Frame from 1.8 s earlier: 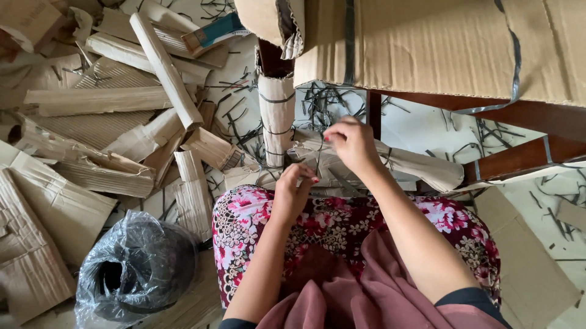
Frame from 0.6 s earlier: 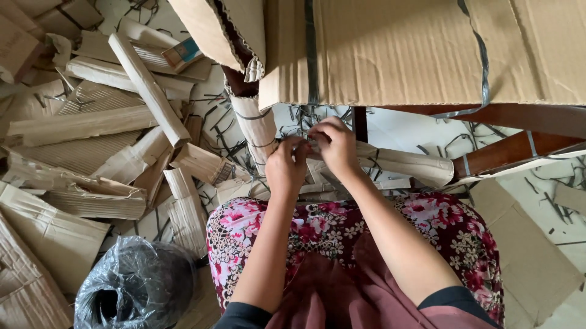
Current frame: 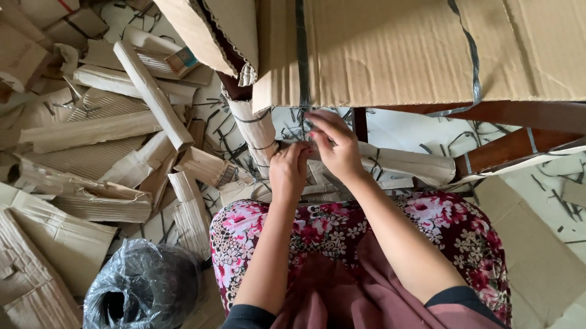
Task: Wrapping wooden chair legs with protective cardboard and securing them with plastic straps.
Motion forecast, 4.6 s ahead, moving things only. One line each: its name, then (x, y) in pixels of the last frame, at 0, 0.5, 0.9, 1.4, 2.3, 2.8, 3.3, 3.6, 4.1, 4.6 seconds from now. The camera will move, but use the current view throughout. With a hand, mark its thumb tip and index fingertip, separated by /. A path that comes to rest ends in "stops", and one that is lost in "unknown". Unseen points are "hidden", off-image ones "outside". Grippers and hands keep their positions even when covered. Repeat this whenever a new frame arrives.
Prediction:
black-handled scissors: (339, 186) (339, 186) (339, 186) (339, 186) (339, 186) (339, 186) (339, 186) (339, 186) (352, 199) (350, 198)
black plastic strap: (305, 137) (301, 141) (302, 144) (300, 145) (297, 145) (301, 155) (298, 149) stops
left hand: (310, 147)/(309, 147) (299, 147)/(302, 145) (307, 150)/(290, 134) (299, 151)/(287, 146) (293, 155)/(295, 156) (309, 184)/(310, 179) (331, 218)/(336, 212) (329, 234)/(334, 235) (331, 228)/(334, 224) (306, 184)/(311, 178)
right hand: (313, 128)/(303, 116) (302, 148)/(300, 138) (306, 141)/(303, 138) (302, 142)/(301, 142) (305, 136)/(303, 136) (312, 143)/(308, 145) (351, 189)/(349, 190) (352, 207)/(357, 199) (367, 203)/(368, 201) (358, 203)/(362, 189)

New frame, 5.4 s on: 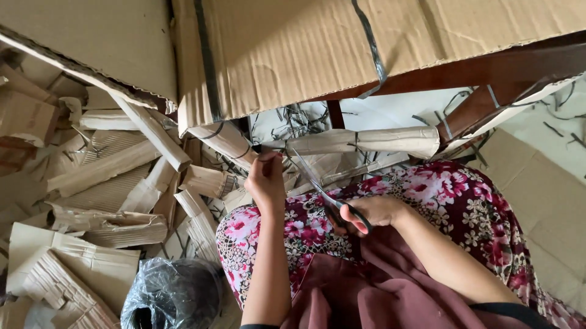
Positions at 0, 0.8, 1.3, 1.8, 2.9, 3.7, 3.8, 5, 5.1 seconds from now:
black-handled scissors: (325, 196) (316, 184) (333, 176) (335, 185) (314, 187) (350, 188) (353, 180) hidden hidden
left hand: (279, 157)/(277, 154) (280, 154)/(266, 137) (295, 150)/(275, 135) (277, 151)/(281, 147) (277, 162)/(276, 160) (288, 178)/(290, 176) (317, 202)/(310, 187) (335, 217)/(335, 211) (343, 216)/(339, 198)
right hand: (336, 214)/(359, 222) (327, 179)/(321, 207) (357, 171)/(344, 207) (352, 185)/(347, 218) (322, 202)/(335, 211) (369, 204)/(379, 200) (375, 189)/(379, 187) (344, 182)/(344, 182) (354, 180)/(353, 179)

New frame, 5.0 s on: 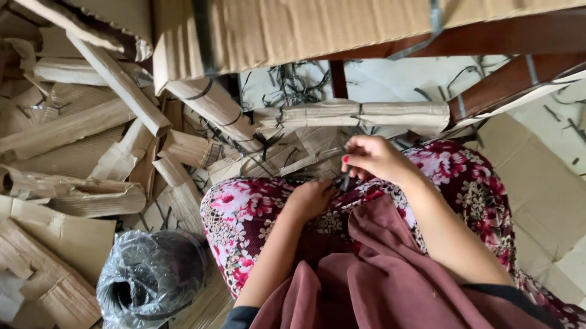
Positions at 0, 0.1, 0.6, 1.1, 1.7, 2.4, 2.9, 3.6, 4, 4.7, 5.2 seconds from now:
black plastic strap: (346, 178) (356, 178) (351, 142) (357, 145) (390, 127) (396, 141) (397, 160) (399, 131) (417, 117) (430, 126) (435, 123)
left hand: (330, 193)/(330, 186) (340, 193)/(336, 174) (353, 137)/(355, 137) (360, 131)/(369, 129) (377, 149)/(379, 147) (380, 160)/(382, 157) (382, 182)/(368, 191) (399, 134)/(402, 135) (410, 131)/(411, 127) (422, 147)/(420, 147) (431, 140)/(433, 137)
right hand: (343, 157)/(344, 157) (355, 156)/(354, 154) (354, 170)/(357, 167) (355, 156)/(360, 143) (406, 89)/(409, 86) (405, 110)/(403, 102) (399, 132)/(399, 115) (400, 123)/(409, 96) (427, 128)/(420, 121) (439, 148)/(432, 138) (431, 145)/(433, 123)

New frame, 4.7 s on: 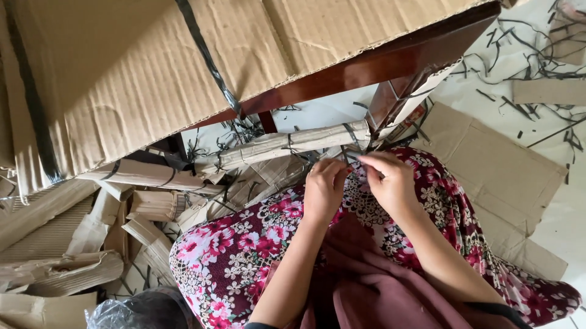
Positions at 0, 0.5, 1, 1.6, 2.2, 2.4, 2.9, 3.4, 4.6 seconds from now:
black plastic strap: (352, 146) (354, 143) (356, 146) (356, 140) (352, 140) (349, 140) (348, 144) (352, 145) (328, 126)
left hand: (348, 168)/(347, 167) (351, 161)/(353, 158) (349, 163)/(352, 158) (357, 161)/(359, 135) (353, 152)/(361, 143) (348, 154)/(351, 145) (346, 158)/(336, 125) (348, 157)/(351, 157) (334, 136)/(333, 129)
right hand: (368, 164)/(356, 157) (362, 162)/(354, 143) (367, 160)/(361, 150) (369, 160)/(357, 147) (358, 151)/(349, 147) (347, 153)/(345, 136) (362, 152)/(361, 155) (360, 154)/(357, 155) (328, 115)/(323, 117)

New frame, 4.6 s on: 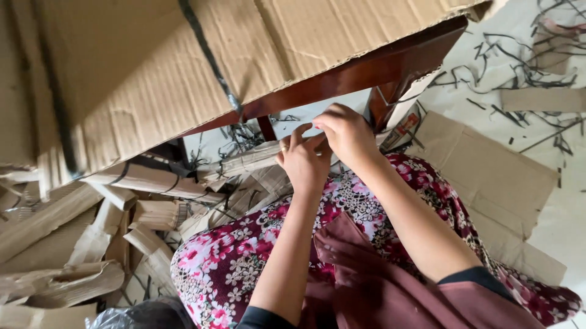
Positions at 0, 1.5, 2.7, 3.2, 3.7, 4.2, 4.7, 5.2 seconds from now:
black-handled scissors: hidden hidden hidden (312, 175) (310, 180) (352, 221) (368, 203) (374, 198)
black plastic strap: (322, 133) (337, 143) (333, 147) (337, 142) stops
left hand: (327, 142)/(326, 135) (334, 145)/(336, 141) (313, 132)/(322, 129) (328, 233)/(327, 220) (321, 242)/(324, 239) (303, 185)/(294, 164) (335, 154)/(339, 147) (340, 148)/(340, 148)
right hand: (320, 122)/(316, 124) (340, 153)/(336, 148) (343, 161)/(341, 161) (327, 180)/(322, 183) (312, 192)/(322, 188) (378, 282)/(378, 269) (401, 244)/(371, 236) (410, 231)/(377, 233)

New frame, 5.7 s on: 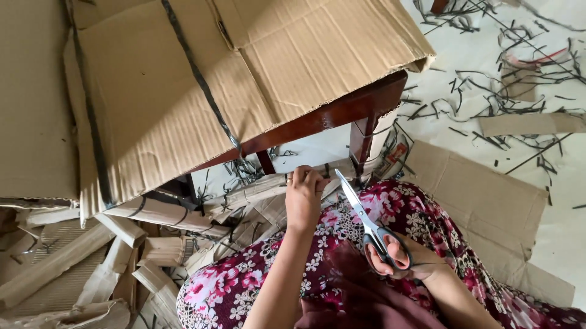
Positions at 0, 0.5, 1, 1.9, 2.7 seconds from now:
black-handled scissors: (366, 221) (359, 235) (348, 222) (325, 242) (311, 250)
left hand: (326, 180)/(320, 182) (312, 178)/(311, 178) (317, 187)/(315, 186) (287, 218)/(288, 216) (287, 256)/(290, 245)
right hand: (397, 247)/(373, 254) (384, 271)/(367, 268) (367, 262)/(374, 258) (343, 262)/(352, 266) (325, 227)/(331, 222)

